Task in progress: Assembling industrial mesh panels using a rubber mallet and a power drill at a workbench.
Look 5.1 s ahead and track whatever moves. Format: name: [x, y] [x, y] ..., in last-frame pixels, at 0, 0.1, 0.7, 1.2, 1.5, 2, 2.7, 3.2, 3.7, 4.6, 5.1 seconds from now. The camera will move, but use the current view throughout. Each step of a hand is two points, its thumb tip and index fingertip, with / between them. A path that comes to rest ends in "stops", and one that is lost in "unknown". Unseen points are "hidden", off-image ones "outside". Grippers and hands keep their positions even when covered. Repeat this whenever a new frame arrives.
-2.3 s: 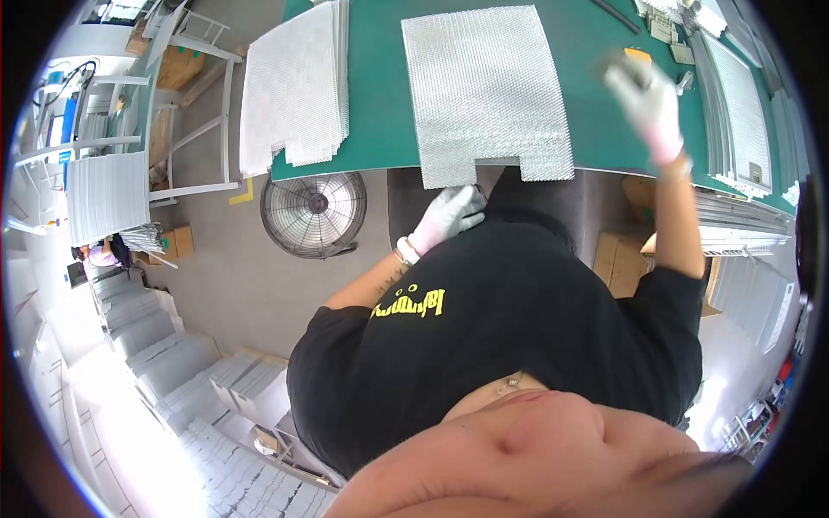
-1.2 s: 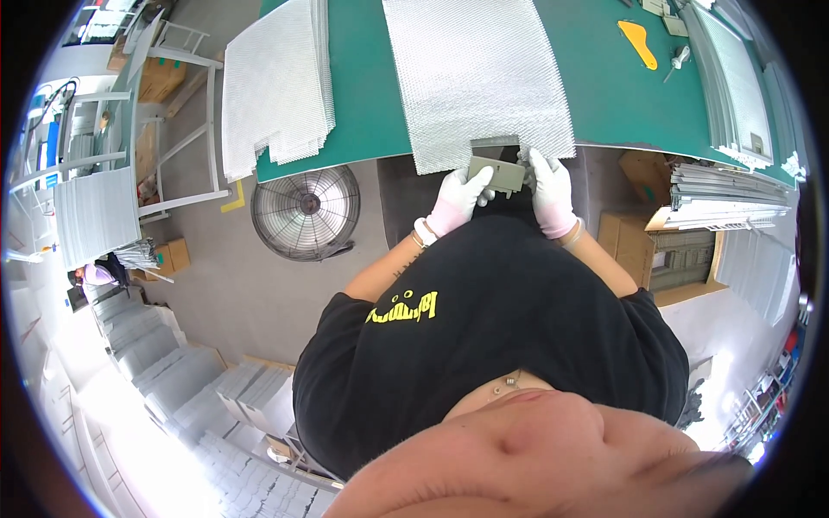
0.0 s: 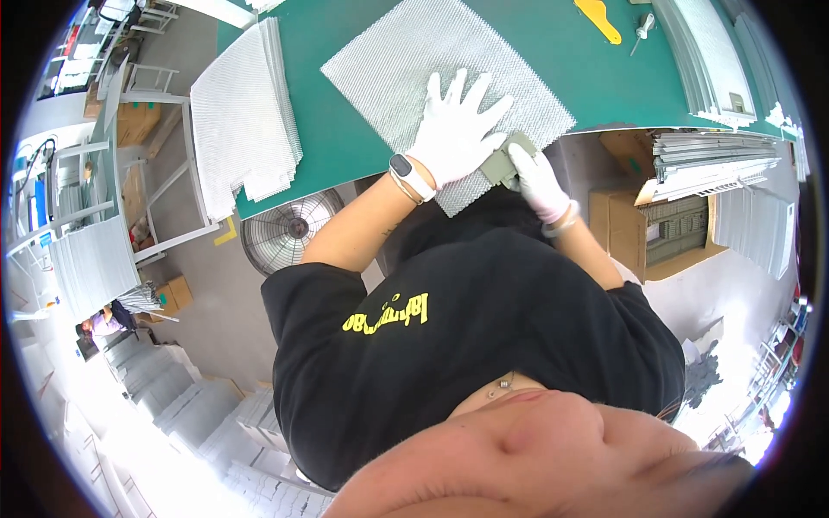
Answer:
notched silver mesh panel: [447, 97] [448, 99] [447, 116] [440, 53] [437, 45] [437, 45] [437, 45] [437, 45] [430, 21] [430, 32] [443, 9]
olive plastic latch: [508, 158] [512, 161] [517, 186] [466, 115] [453, 107] [453, 107] [453, 107] [453, 107] [436, 81] [450, 86] [462, 71]
aluminium frame strip: hidden hidden hidden hidden [703, 186] [626, 181] [593, 205] [558, 200] [549, 206] [571, 187] [572, 192]
left hand: [502, 135]/[513, 99] [502, 137]/[512, 100] [505, 166]/[513, 127] [464, 96]/[482, 64] [509, 171]/[529, 139] [549, 185]/[562, 170] [403, 192]/[433, 200] [492, 176]/[499, 163] [507, 62]/[520, 56] [452, 121]/[458, 102] [374, 104]/[360, 71]
right hand: [516, 146]/[501, 149] [511, 148]/[498, 152] [519, 164]/[510, 166] [568, 150]/[574, 146] [658, 192]/[649, 194] [496, 215]/[477, 197] [672, 51]/[649, 48] [539, 81]/[518, 80] [543, 145]/[539, 106] [508, 54]/[505, 51] [545, 61]/[531, 51]

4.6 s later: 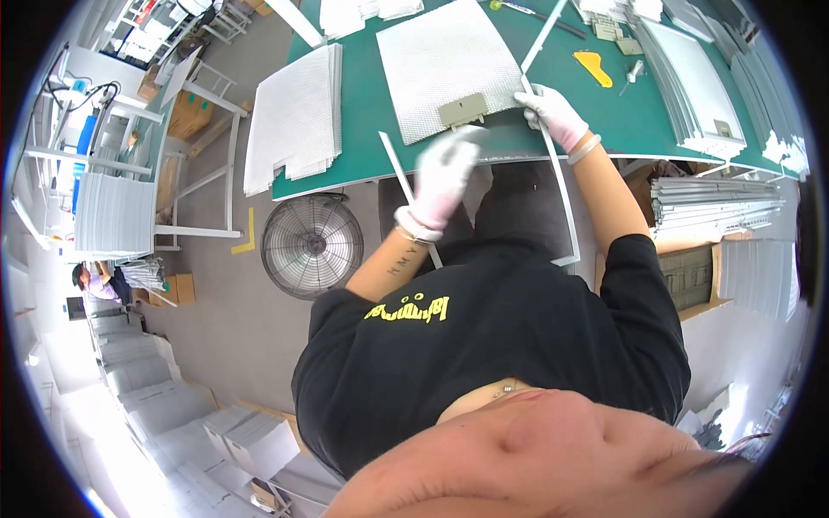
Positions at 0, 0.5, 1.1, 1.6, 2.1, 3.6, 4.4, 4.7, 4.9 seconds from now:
notched silver mesh panel: [449, 67] [460, 50] [350, 8] outside [428, 14] [474, 192] [456, 140] [476, 171] [460, 145]
olive plastic latch: [462, 110] [472, 99] [405, 122] [417, 21] [439, 100] [458, 127] [433, 105] [445, 118] [439, 104]
aluminium frame strip: [567, 214] [564, 205] [545, 167] [520, 97] [524, 97] [542, 133] [522, 97] [538, 113] [528, 99]
left hand: [462, 137]/[468, 125] [403, 119]/[396, 95] [299, 156]/[309, 135] [346, 51]/[335, 42] [369, 86]/[360, 66] [453, 165]/[456, 145] [402, 203]/[423, 178] [393, 174]/[408, 150] [388, 146]/[402, 140]
right hand: [513, 95]/[512, 95] [537, 94]/[528, 88] [508, 75]/[526, 79] [518, 7]/[534, 20] [526, 44]/[525, 29] [597, 193]/[609, 185] [603, 161]/[592, 139] [607, 184]/[598, 157] [604, 183]/[597, 157]

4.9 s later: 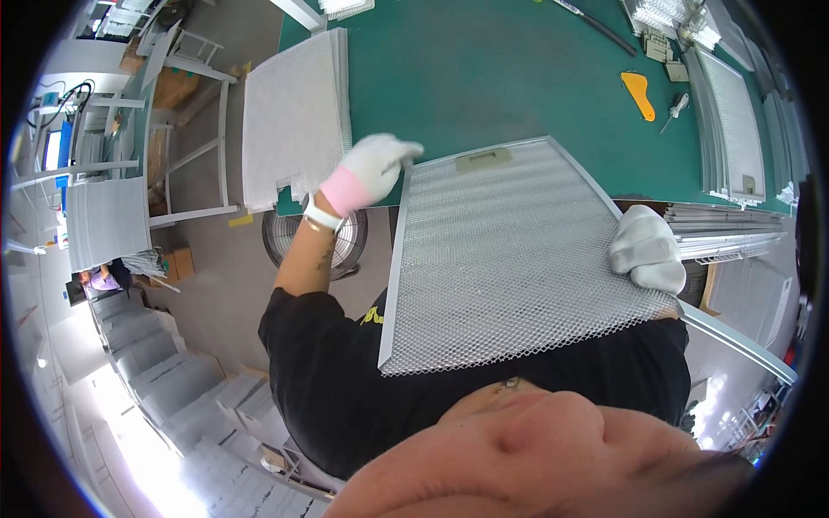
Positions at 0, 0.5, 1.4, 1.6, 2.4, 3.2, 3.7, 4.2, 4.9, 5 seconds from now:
notched silver mesh panel: [512, 253] [511, 252] [477, 95] [482, 107] [512, 97] [512, 121] [494, 128] [478, 124] [481, 99] [482, 99]
olive plastic latch: [483, 159] [483, 157] [481, 154] [486, 153] [502, 161] [501, 179] [490, 179] [479, 179] [474, 173] [472, 173]
aluminium frame strip: [587, 179] [587, 177] [584, 102] [583, 117] [623, 118] [624, 145] [606, 154] [591, 152] [593, 146] [595, 144]
left hand: [408, 166]/[423, 157] [521, 137]/[526, 132] [340, 106]/[322, 88] [347, 133]/[340, 113] [377, 80]/[375, 62] [386, 102]/[381, 85] [389, 94]/[388, 68] [395, 89]/[337, 62] [346, 48]/[314, 26] [352, 49]/[315, 26]
right hand: [634, 302]/[638, 277] [633, 303]/[630, 269] [556, 107]/[563, 77] [610, 51]/[604, 34] [667, 72]/[654, 7] [651, 97]/[603, 38] [604, 88]/[541, 44] [531, 67]/[454, 26] [512, 37]/[441, 3] [515, 41]/[442, 8]

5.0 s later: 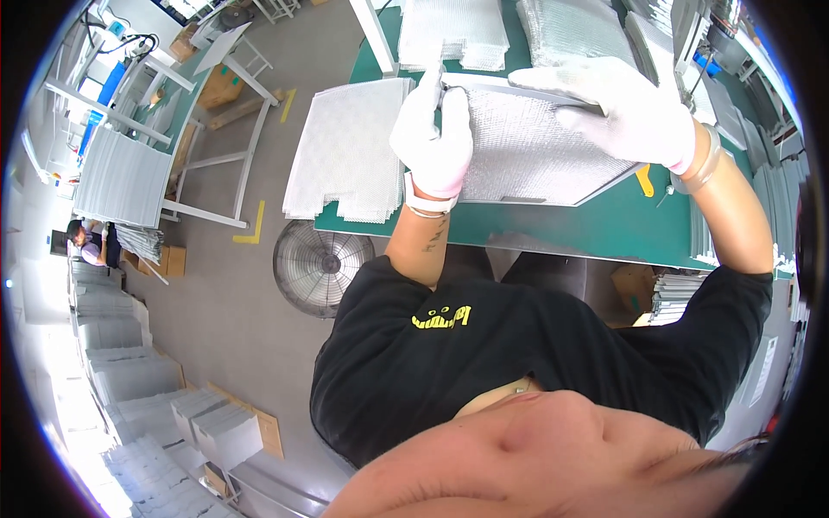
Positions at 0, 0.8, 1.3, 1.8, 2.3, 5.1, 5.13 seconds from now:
notched silver mesh panel: [538, 146] [531, 122] [521, 118] [521, 112] [523, 113] [519, 111] [510, 111]
olive plastic latch: [522, 199] [511, 187] [464, 98] [464, 92] [463, 89] [468, 85] [459, 86]
aluminium frame strip: [609, 184] [611, 147] [513, 89] [523, 83] [529, 80] [514, 68] [504, 67]
rubber mallet with black handle: [608, 96] [608, 96] [608, 110] [647, 170] [700, 192] [631, 196] [631, 196]
left hand: [451, 90]/[432, 64] [454, 58]/[446, 29] [605, 164]/[629, 162] [626, 153]/[631, 113] [633, 150]/[635, 106] [639, 158]/[634, 152] [635, 155]/[630, 150]
right hand: [566, 111]/[528, 79] [704, 146]/[704, 129] [629, 138]/[630, 120] [659, 212]/[652, 204] [715, 256]/[723, 221] unknown

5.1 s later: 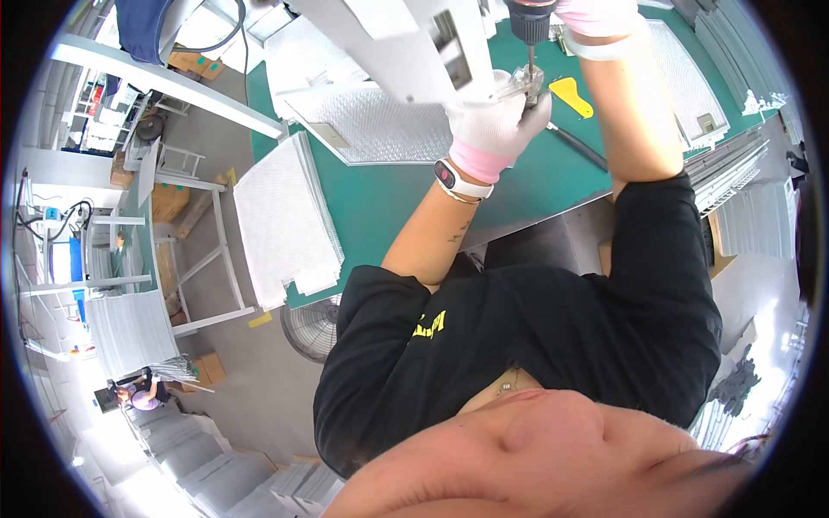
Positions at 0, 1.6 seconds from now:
notched silver mesh panel: [392, 127] [432, 200]
olive plastic latch: [329, 133] [372, 155]
aluminium frame strip: [363, 85] [475, 149]
orange power drill with grey attachment: [499, 26] [549, 56]
left hand: [552, 99]/[544, 95] [424, 256]/[424, 234]

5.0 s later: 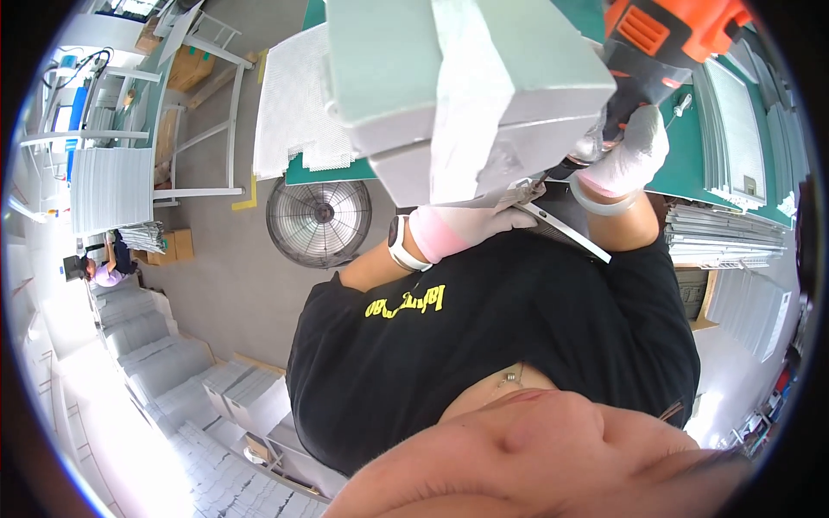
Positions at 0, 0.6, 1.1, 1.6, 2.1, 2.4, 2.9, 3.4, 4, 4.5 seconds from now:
notched silver mesh panel: [518, 210] [544, 217] [497, 134] [533, 115] [727, 128] [728, 126] [732, 130] [721, 105] stops
olive plastic latch: hidden hidden [500, 56] [684, 139] [760, 213] [749, 187] [753, 189] [743, 159] stops
aluminium frame strip: [560, 227] [578, 233] [581, 137] [619, 139] [727, 128] [728, 126] [732, 130] [721, 105] stops
thin notched mesh sheet: [295, 104] [295, 104] [295, 104] [295, 104] [295, 104] [344, 68] [338, 69] [510, 75] [457, 36] [457, 36]
left hand: [533, 224]/[534, 189] [533, 213]/[534, 175] [508, 51]/[482, 41] [588, 26]/outside [340, 135]/[299, 121] [350, 147]/[302, 138] [309, 135]/[290, 129] [505, 189]/[484, 149] outside outside
right hand: [688, 86]/[577, 66] [647, 85]/[564, 39] unknown

